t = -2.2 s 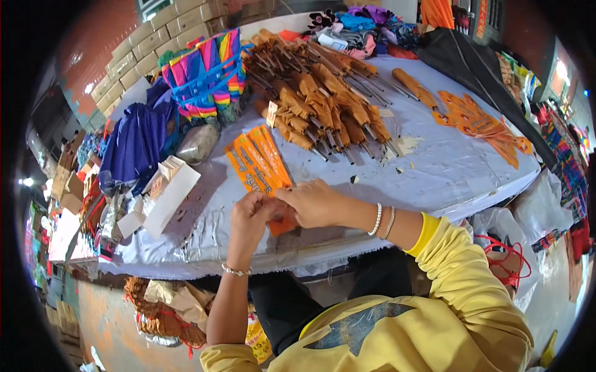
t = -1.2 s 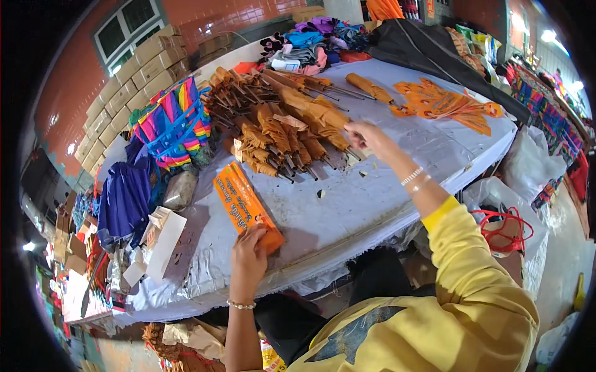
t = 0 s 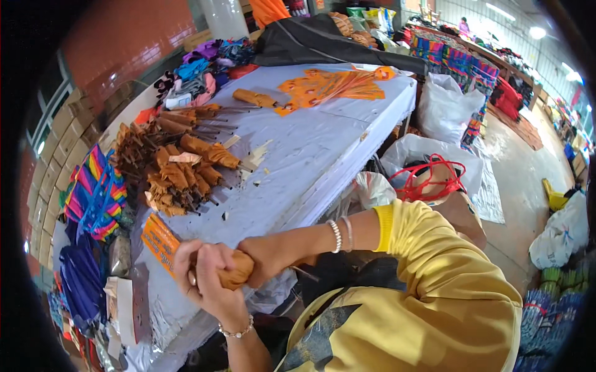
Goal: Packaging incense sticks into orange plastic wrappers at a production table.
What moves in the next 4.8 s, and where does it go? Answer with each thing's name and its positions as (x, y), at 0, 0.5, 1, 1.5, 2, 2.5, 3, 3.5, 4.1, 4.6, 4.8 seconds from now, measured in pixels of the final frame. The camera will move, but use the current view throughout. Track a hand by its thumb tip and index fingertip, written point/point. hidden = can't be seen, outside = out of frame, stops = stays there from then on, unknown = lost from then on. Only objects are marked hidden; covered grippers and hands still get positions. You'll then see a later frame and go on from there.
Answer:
brown folded umbrella: (237, 268) (238, 265) (266, 270) (240, 291) (247, 270) (234, 262) (246, 253) (248, 249) (267, 243) stops
orange printed plastic sleeve: (166, 246) (166, 246) (170, 263) (171, 256) (174, 256) (167, 260) (164, 256) (161, 261) (172, 259) (173, 253) (173, 250)
left hand: (208, 265)/(202, 251) (198, 251)/(197, 231) (203, 287)/(188, 275) (203, 281)/(198, 283) (200, 279)/(198, 276) (202, 278)/(200, 274) (194, 267)/(192, 265) (195, 267)/(194, 268) (209, 266)/(209, 262) (204, 264)/(203, 265) (197, 258)/(196, 267)
right hand: (257, 294)/(249, 285) (248, 280)/(232, 257) (279, 280)/(261, 262) (254, 302)/(216, 281) (245, 285)/(218, 270) (238, 271)/(218, 251) (239, 265)/(217, 246) (241, 257)/(225, 239) (257, 256)/(239, 240) (251, 257)/(232, 238) (249, 259)/(229, 240)

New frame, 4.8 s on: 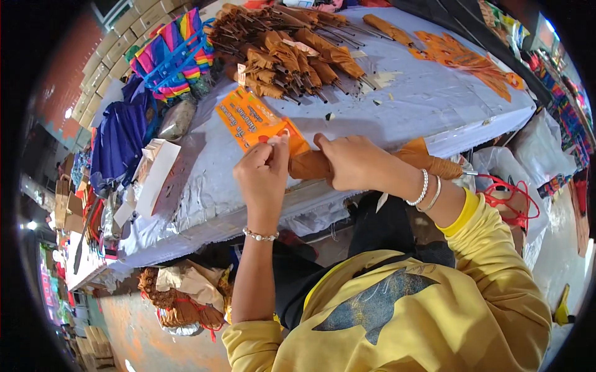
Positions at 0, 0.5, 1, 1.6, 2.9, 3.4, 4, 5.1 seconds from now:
brown folded umbrella: (368, 165) (358, 153) (338, 154) (338, 154) (360, 147) (360, 144) (362, 242) (373, 180)
orange printed plastic sleeve: (258, 125) (256, 123) (256, 132) (259, 130) (240, 158) (240, 129) (208, 140) (240, 132)
left hand: (280, 146)/(274, 155) (271, 140)/(262, 139) (282, 150)/(281, 141) (300, 161)/(302, 140) (240, 159)/(227, 158) (238, 128)/(215, 120) (372, 255)/(379, 239) (273, 148)/(262, 138)
right hand: (336, 172)/(323, 143) (332, 160)/(321, 130) (327, 169)/(319, 153) (325, 176)/(314, 165) (342, 159)/(325, 135) (344, 154)/(336, 133) (383, 263)/(371, 253) (365, 203)/(345, 172)

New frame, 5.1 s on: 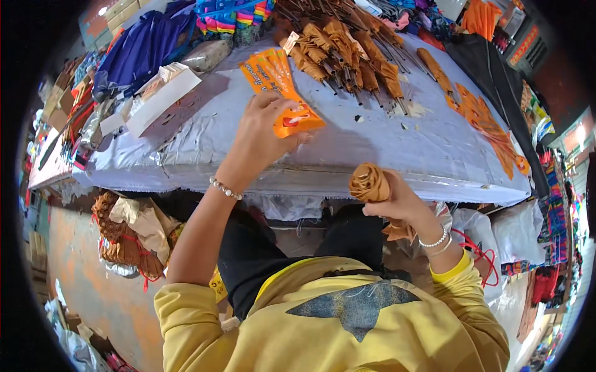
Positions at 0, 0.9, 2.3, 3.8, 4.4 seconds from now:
brown folded umbrella: (378, 192) (362, 196) (362, 188) (359, 176) (268, 166)
orange printed plastic sleeve: (277, 91) (305, 96) (325, 122) (288, 117) (227, 110)
left hand: (300, 122)/(294, 107) (319, 143)/(322, 137) (326, 162)/(304, 119) (321, 159)/(323, 156) (213, 137)/(207, 110)
right hand: (364, 210)/(355, 174) (332, 192)/(328, 176) (337, 190)/(327, 181) (312, 170)/(339, 105) (331, 202)/(345, 136)

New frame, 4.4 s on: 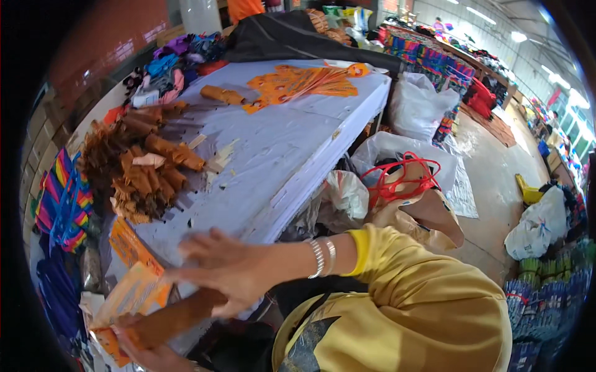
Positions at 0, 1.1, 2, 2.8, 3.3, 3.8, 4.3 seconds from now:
brown folded umbrella: (182, 314) (181, 325) (192, 329) (195, 330) (183, 328) (179, 327) (194, 319)
orange printed plastic sleeve: (130, 302) (105, 343) (120, 342) (124, 339) (128, 341) (133, 345) (134, 330)
left hand: (139, 333)/(121, 320) (119, 331)/(114, 319) (139, 326)/(133, 315) (142, 326)/(139, 316) (150, 323)/(145, 314) (149, 323)/(146, 316) (163, 312)/(163, 307)
right hand: (221, 310)/(172, 276) (253, 294)/(265, 301) (194, 312)/(169, 287) (206, 308)/(192, 301) (212, 325)/(184, 320) (207, 333)/(185, 314) (197, 313)/(174, 292)

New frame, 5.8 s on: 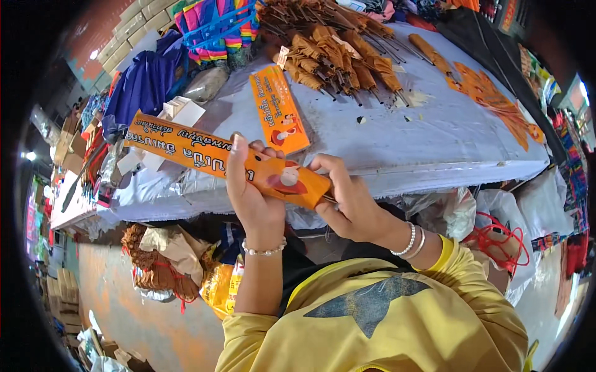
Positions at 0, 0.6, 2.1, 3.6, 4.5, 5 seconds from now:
brown folded umbrella: (261, 171) (172, 144) outside hidden hidden hidden
orange printed plastic sleeve: (223, 160) (164, 139) outside hidden hidden hidden
orange printed plastic sleeve: (279, 110) (279, 110) (279, 110) (277, 107) (271, 106) (270, 101)
left hand: (229, 141)/(240, 138) (155, 125)/(167, 121) (223, 159)/(222, 152) (286, 155)/(281, 141) (274, 135)/(275, 137) (275, 137)/(275, 134)
right hand: (317, 201)/(320, 164) (359, 248)/(359, 254) (406, 116)/(401, 110) (364, 122)/(357, 118) (299, 133)/(297, 126) (292, 143)/(292, 133)

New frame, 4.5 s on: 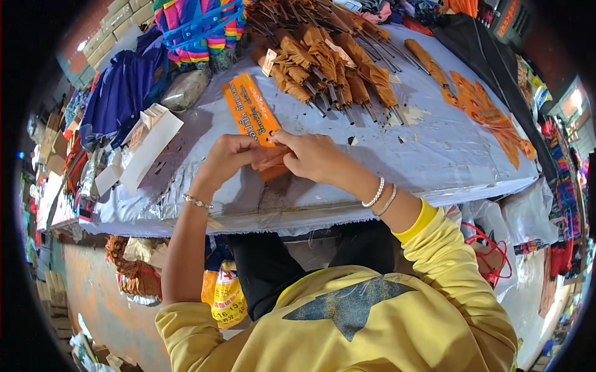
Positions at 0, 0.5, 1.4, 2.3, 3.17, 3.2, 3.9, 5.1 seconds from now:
orange printed plastic sleeve: (256, 121) (255, 116) (253, 120) (257, 125) (257, 125) (257, 125) (251, 125) (269, 129)
brown folded umbrella: (371, 74) (371, 74) (365, 73) (357, 102) (393, 239) (389, 243) (428, 202) (340, 227)
left hand: (259, 155)/(260, 156) (260, 158)/(261, 155) (273, 160)/(272, 155) (269, 151)/(267, 128) (428, 214)/(439, 187) (431, 231)/(447, 207) (289, 177)/(276, 163) (287, 181)/(273, 183)
right hand: (286, 154)/(284, 146) (278, 164)/(279, 152) (384, 109)/(394, 96) (429, 171)/(430, 174) (386, 247)/(375, 203) (388, 244)/(376, 201) (408, 210)/(412, 180) (333, 251)/(321, 212)

